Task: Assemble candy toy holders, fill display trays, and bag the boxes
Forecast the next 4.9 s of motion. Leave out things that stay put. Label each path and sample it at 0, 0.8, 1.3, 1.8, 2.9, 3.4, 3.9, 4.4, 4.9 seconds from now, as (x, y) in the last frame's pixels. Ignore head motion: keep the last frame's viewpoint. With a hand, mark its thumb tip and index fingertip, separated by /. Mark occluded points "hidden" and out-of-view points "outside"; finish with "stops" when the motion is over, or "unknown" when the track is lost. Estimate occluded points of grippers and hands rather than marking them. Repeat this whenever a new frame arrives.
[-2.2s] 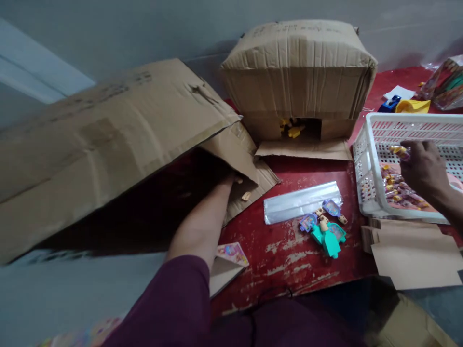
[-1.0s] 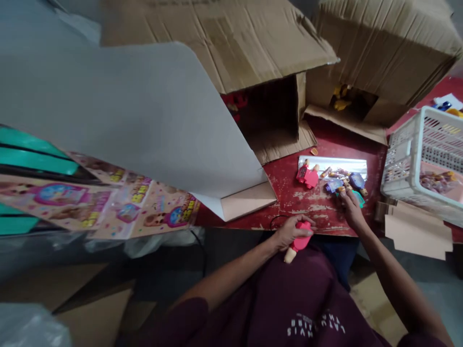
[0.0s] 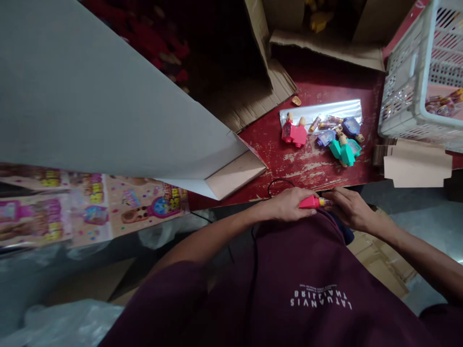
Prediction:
red candy toy holder: (309, 202) (308, 200) (306, 203) (309, 197) (298, 170) (295, 167) stops
red candy toy holder: (299, 135) (299, 135) (299, 135) (299, 135) (299, 135) (299, 133) (291, 140) (302, 153) (301, 154)
candy tube with yellow cap: (325, 202) (321, 203) (321, 205) (324, 198) (313, 166) stops
candy tube with yellow cap: hidden hidden hidden hidden hidden hidden (309, 151) (317, 165) (317, 167)
left hand: (316, 213)/(316, 206) (309, 209)/(309, 204) (310, 212)/(309, 206) (307, 203)/(310, 194) (308, 177)/(307, 162) (299, 131)/(287, 120) (286, 114)/(290, 122) (295, 130)/(296, 137) (294, 129)/(297, 139)
right hand: (327, 206)/(321, 200) (319, 206)/(318, 204) (325, 208)/(316, 202) (319, 197)/(320, 200) (330, 143)/(329, 138) (312, 122)/(312, 122) (309, 159)/(309, 147) (315, 174)/(315, 161) (313, 175)/(315, 161)

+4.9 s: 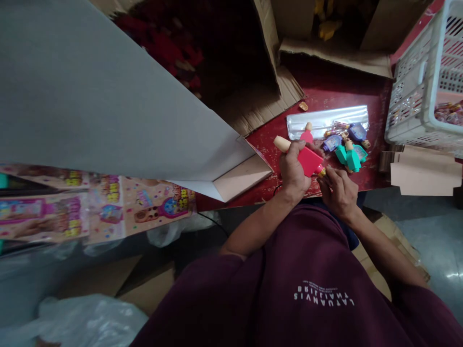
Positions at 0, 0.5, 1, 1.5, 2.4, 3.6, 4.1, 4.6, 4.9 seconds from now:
red candy toy holder: (308, 160) (310, 166) (311, 163) (312, 166) (313, 168) (308, 158) stops
red candy toy holder: hidden hidden hidden hidden hidden hidden hidden (308, 84) (353, 158)
candy tube with yellow cap: hidden hidden hidden hidden hidden hidden (366, 109) (392, 154) (394, 176)
left hand: (303, 136)/(305, 146) (305, 139)/(308, 148) (308, 137)/(308, 145) (312, 139)/(313, 149) (313, 144)/(313, 153) unknown
right hand: (319, 182)/(322, 168) (320, 179)/(320, 182) (316, 186)/(322, 172) (329, 176)/(322, 190) (320, 186)/(322, 175) (338, 113)/(334, 103) (370, 111)/(368, 109) (393, 158)/(387, 148) (395, 182)/(391, 170)

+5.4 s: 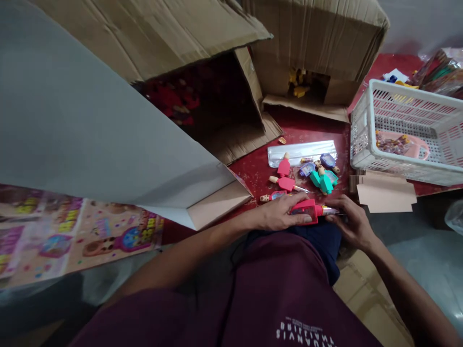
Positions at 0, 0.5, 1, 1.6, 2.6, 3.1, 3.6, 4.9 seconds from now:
red candy toy holder: (284, 167) (284, 167) (284, 167) (284, 167) (282, 168) (286, 157) hidden (284, 190)
red candy toy holder: (305, 210) (299, 224) (300, 226) (293, 226) hidden hidden (263, 182) (263, 182)
candy tube with yellow cap: (328, 210) (323, 225) (317, 230) (310, 230) hidden hidden hidden hidden
candy tube with yellow cap: hidden hidden hidden hidden hidden hidden (306, 185) (296, 203)
left hand: (313, 220)/(309, 211) (303, 233)/(304, 221) (296, 233)/(300, 224) (295, 236)/(296, 227) (285, 168)/(279, 158) (283, 144)/(286, 145) unknown
right hand: (328, 218)/(325, 208) (319, 232)/(314, 221) (310, 225)/(317, 237) (305, 235)/(305, 228) (397, 137)/(395, 142) unknown

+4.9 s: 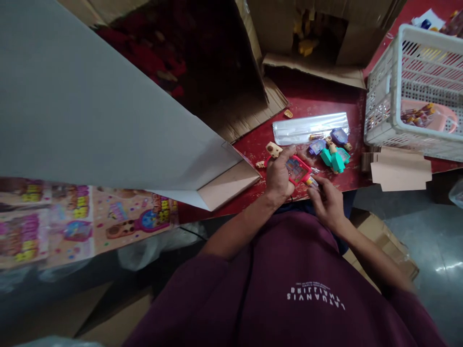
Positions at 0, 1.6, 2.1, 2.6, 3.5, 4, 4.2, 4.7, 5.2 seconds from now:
red candy toy holder: (296, 169) (302, 151) stops
red candy toy holder: (271, 161) (271, 161) (271, 161) (271, 161) (271, 161) (271, 161) (271, 161) (274, 158) (284, 160)
red candy toy holder: hidden hidden hidden (309, 152) (326, 197) (319, 203) (318, 208) (319, 172) (333, 168)
candy tube with yellow cap: hidden (287, 160) (287, 160) (287, 160) (287, 160) (287, 160) (287, 160) (294, 157) (303, 154)
candy tube with yellow cap: (311, 183) (315, 162) stops
candy tube with yellow cap: hidden hidden (425, 83) (404, 117) (350, 202) (334, 209) (330, 212) hidden hidden
right hand: (310, 186)/(308, 184) (411, 109)/(406, 111) (420, 81)/(419, 81) unknown

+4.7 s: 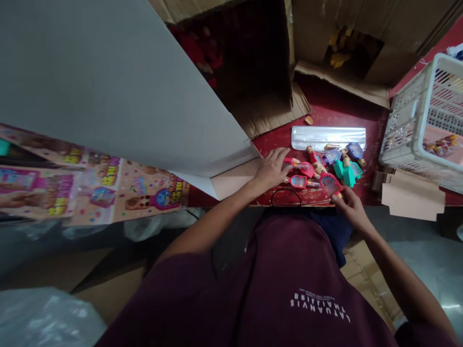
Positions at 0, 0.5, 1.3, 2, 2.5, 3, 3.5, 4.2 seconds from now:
red candy toy holder: (288, 161) (298, 165) (192, 171) (203, 176) (202, 178) (219, 187) (206, 168) (214, 162)
red candy toy holder: (331, 185) (346, 184) (262, 180) (250, 159) (253, 156) (253, 159) (250, 162) (209, 175)
candy tube with yellow cap: (308, 165) (319, 164) hidden hidden hidden hidden hidden hidden
left hand: (294, 169)/(295, 154) (298, 171)/(299, 160) (182, 182)/(171, 166) (197, 183)/(193, 174) (198, 184)/(190, 172) (217, 203)/(227, 191) (199, 173)/(198, 160) (200, 175)/(191, 161)
right hand: (331, 198)/(332, 195) (337, 182)/(338, 179) (252, 192)/(255, 184) (243, 167)/(250, 162) (248, 162)/(252, 156) (246, 166)/(253, 160) (244, 168)/(251, 163) (206, 180)/(207, 173)

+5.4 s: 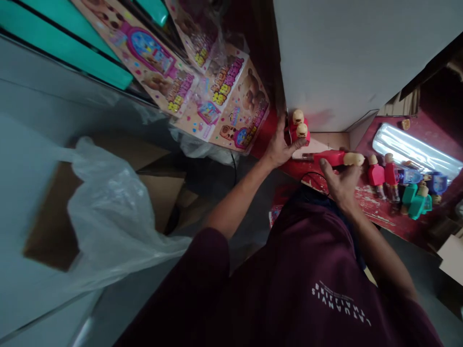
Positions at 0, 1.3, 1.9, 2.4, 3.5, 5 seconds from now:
red candy toy holder: (333, 158) (307, 155) stops
red candy toy holder: (297, 121) (305, 131) stops
red candy toy holder: (300, 135) (306, 142) stops
green candy toy holder: (417, 205) (417, 205) (417, 205) (419, 209) (410, 182) (409, 197)
candy tube with yellow cap: hidden hidden hidden hidden outside (419, 217)
left hand: (305, 140)/(291, 108) (281, 141)/(287, 137) (374, 190)/(379, 183) (394, 205)/(394, 198) (425, 160)/(415, 169) (424, 169)/(416, 183)
right hand: (323, 159)/(335, 152) (361, 177)/(363, 167) (417, 209)/(425, 206) (411, 214)/(422, 211) outside (429, 219)/(405, 217)

